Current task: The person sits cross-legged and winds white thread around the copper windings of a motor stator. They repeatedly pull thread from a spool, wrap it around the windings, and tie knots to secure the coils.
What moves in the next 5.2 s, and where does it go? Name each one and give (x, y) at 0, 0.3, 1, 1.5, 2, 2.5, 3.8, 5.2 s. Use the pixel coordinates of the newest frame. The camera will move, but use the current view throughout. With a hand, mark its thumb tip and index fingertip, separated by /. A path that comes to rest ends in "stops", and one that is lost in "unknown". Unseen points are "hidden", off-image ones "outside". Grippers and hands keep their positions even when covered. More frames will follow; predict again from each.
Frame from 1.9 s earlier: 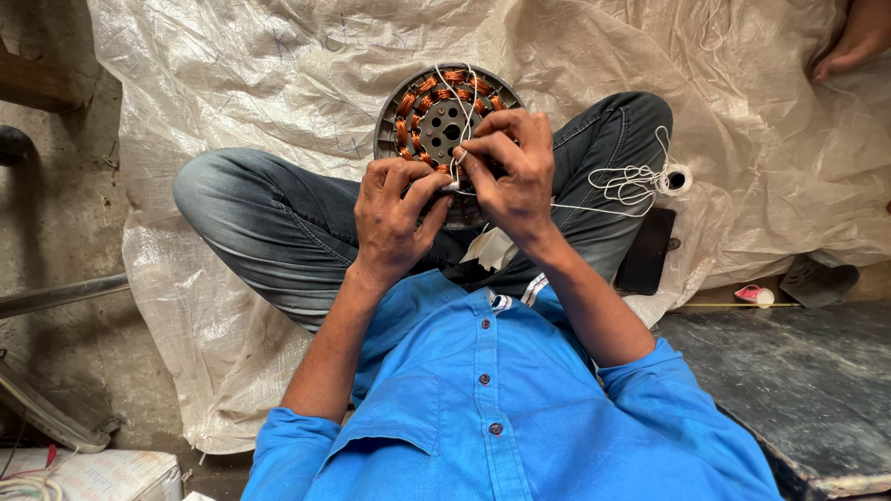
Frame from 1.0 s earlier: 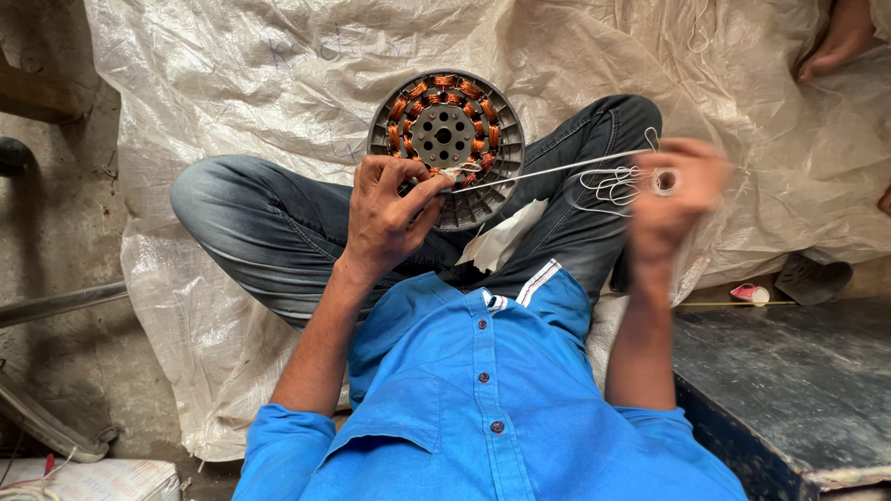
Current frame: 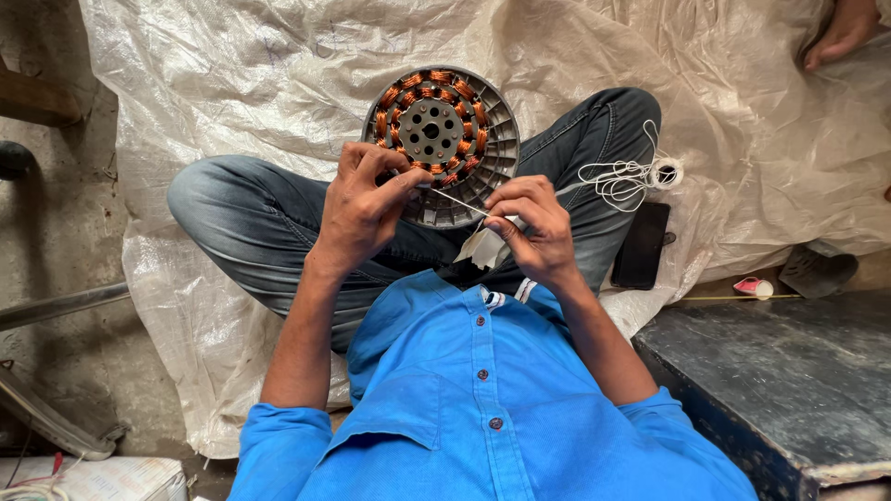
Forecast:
white thread: (487, 213) (535, 216) (532, 217) (567, 198) (562, 181) (456, 287) (334, 210) (308, 238)
left hand: (410, 194)/(426, 176) (421, 206)/(430, 175) (411, 194)/(420, 179) (425, 197)/(418, 179) (430, 190)/(415, 177) (440, 227)/(446, 221) (220, 256)/(175, 223) unknown
right hand: (486, 223)/(493, 218) (499, 235)/(490, 245) (475, 245)/(473, 255) (461, 115)/(461, 132) (423, 103)/(430, 119) (466, 330)/(473, 313) (487, 246)/(486, 240) (524, 244)/(526, 235)

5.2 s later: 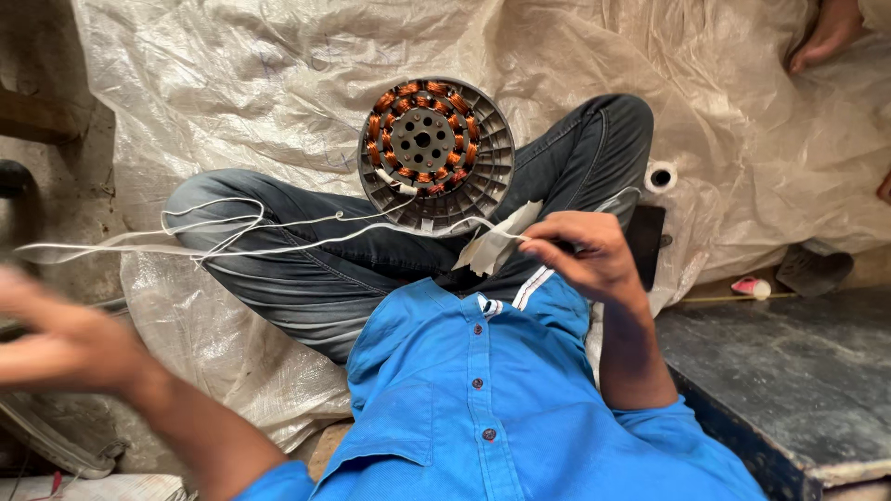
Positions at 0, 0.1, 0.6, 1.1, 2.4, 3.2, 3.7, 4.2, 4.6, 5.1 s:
white thread: (306, 245) (307, 225) (301, 237) (271, 223) (266, 230) (273, 227) (274, 228) (255, 238) (262, 235) (269, 232)
right hand: (520, 246)/(522, 237) (495, 266)/(500, 254) (530, 232)/(530, 222) (475, 280)/(476, 270) (466, 281)/(461, 267) (476, 245)/(484, 233) (475, 253)/(486, 238) (439, 233)/(450, 221) (459, 223)/(471, 212) (469, 180)/(480, 175)

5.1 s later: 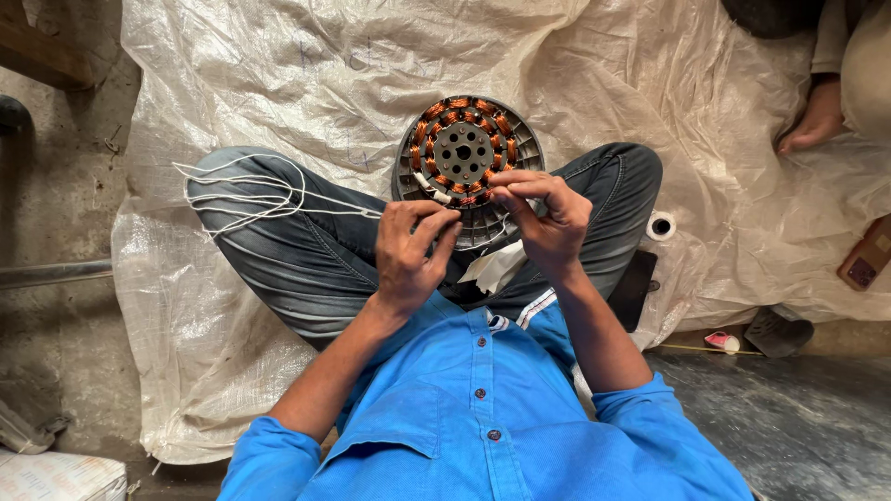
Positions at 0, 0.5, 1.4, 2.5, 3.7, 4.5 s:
white thread: (299, 206) (299, 205) (299, 208) (314, 206) (319, 217) (421, 206)
left hand: (458, 226)/(455, 212) (461, 227)/(460, 216) (461, 226)/(460, 217) (474, 267)/(478, 252) (477, 299)/(489, 297) (405, 220)/(421, 216)
right hand: (501, 191)/(514, 187) (492, 181)/(503, 181) (484, 165)/(492, 161) (424, 335)/(426, 308) (493, 275)/(485, 263) (487, 219)/(502, 201)

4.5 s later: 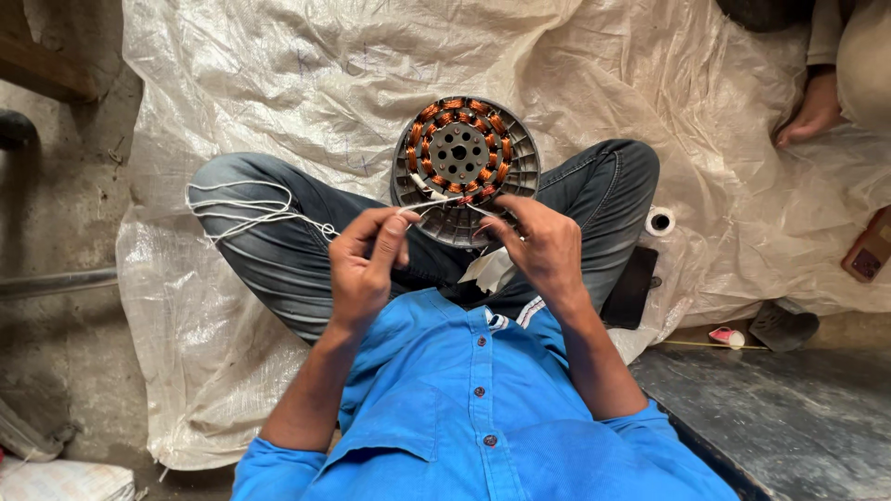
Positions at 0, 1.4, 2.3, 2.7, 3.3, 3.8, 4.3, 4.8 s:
white thread: (418, 207) (339, 229) (335, 226) (509, 256) (459, 204) (497, 255) (454, 201) (506, 291)
left hand: (401, 221)/(417, 217) (438, 224)/(434, 218) (434, 226)/(431, 218) (442, 217)/(433, 209) (436, 210)/(423, 215) (430, 215)/(420, 207) (437, 217)/(431, 212) (423, 224)/(422, 219)
right hand: (484, 219)/(498, 201) (484, 261)/(496, 257) (468, 257)/(476, 251) (560, 374)/(556, 352) (460, 233)/(482, 213) (595, 388)/(593, 365) (474, 236)/(488, 215) (549, 394)/(553, 378)

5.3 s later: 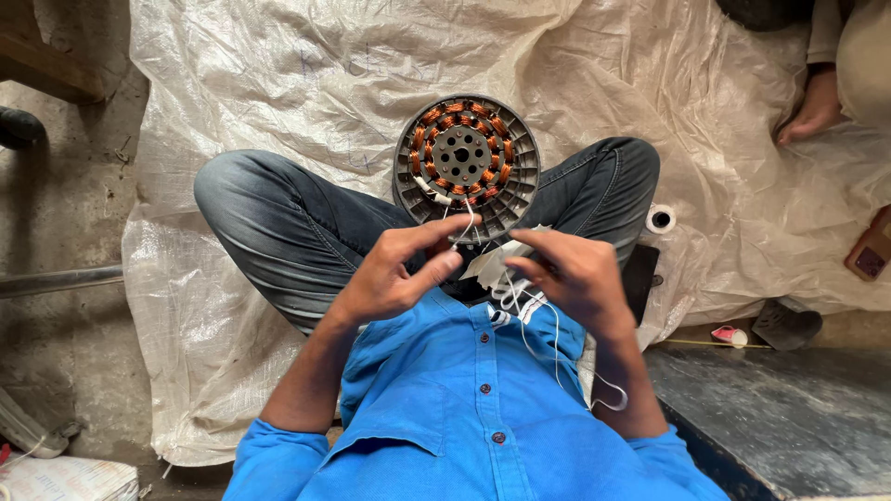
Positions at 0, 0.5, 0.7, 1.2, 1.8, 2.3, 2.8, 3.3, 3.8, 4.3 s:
white thread: (518, 295) (458, 237) (459, 235) (455, 208) (473, 204) (479, 222) (480, 224) (475, 207) (475, 251) (536, 254)
left hand: (454, 262)/(469, 221) (459, 292)/(474, 225) (455, 281)/(473, 238) (485, 148)/(479, 134) (447, 210)/(448, 198) (441, 210)/(460, 194) (442, 215)/(465, 201) (449, 216)/(467, 198) stops
right hand: (504, 265)/(513, 231) (448, 255)/(444, 230) (441, 266)/(439, 247) (447, 258)/(439, 244) (492, 207)/(485, 198) (496, 182)/(491, 173) (495, 176)/(495, 172) (466, 229)/(484, 218) (496, 328)/(494, 318) (582, 233)/(573, 240)

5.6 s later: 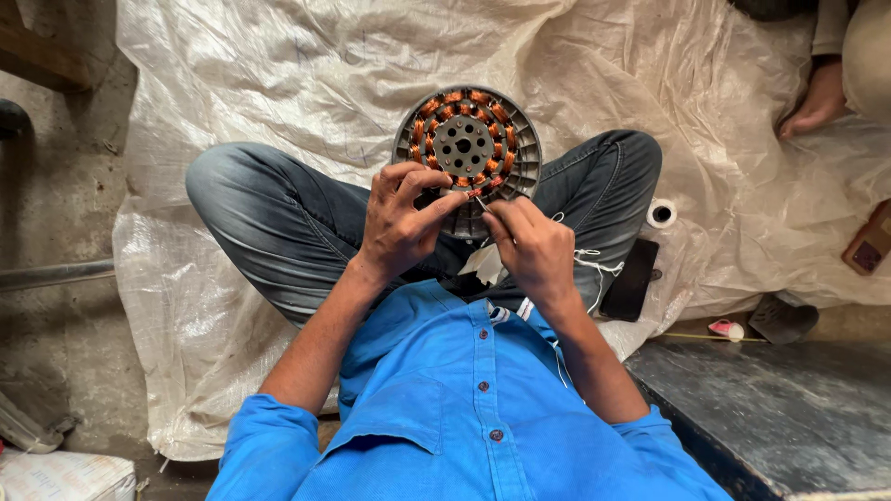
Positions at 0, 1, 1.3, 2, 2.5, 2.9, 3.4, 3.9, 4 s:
white thread: (582, 262) (560, 271) (586, 272) (563, 335) (561, 265) (566, 263) (569, 263) (570, 300) (570, 300)
left hand: (443, 209)/(464, 194) (458, 213)/(468, 194) (463, 218)/(468, 209) (466, 223)/(461, 210) (464, 225)/(458, 215) (463, 224)/(456, 217) (450, 230)/(447, 222) (488, 207)/(491, 165) (496, 214)/(503, 153)
right hand: (481, 219)/(491, 207) (450, 270)/(456, 262) (477, 241)/(488, 225) (501, 215)/(508, 200) (559, 131)/(562, 128) (551, 110)/(556, 112) (563, 159)/(571, 141) (518, 182)/(520, 167) (518, 182)/(520, 170)

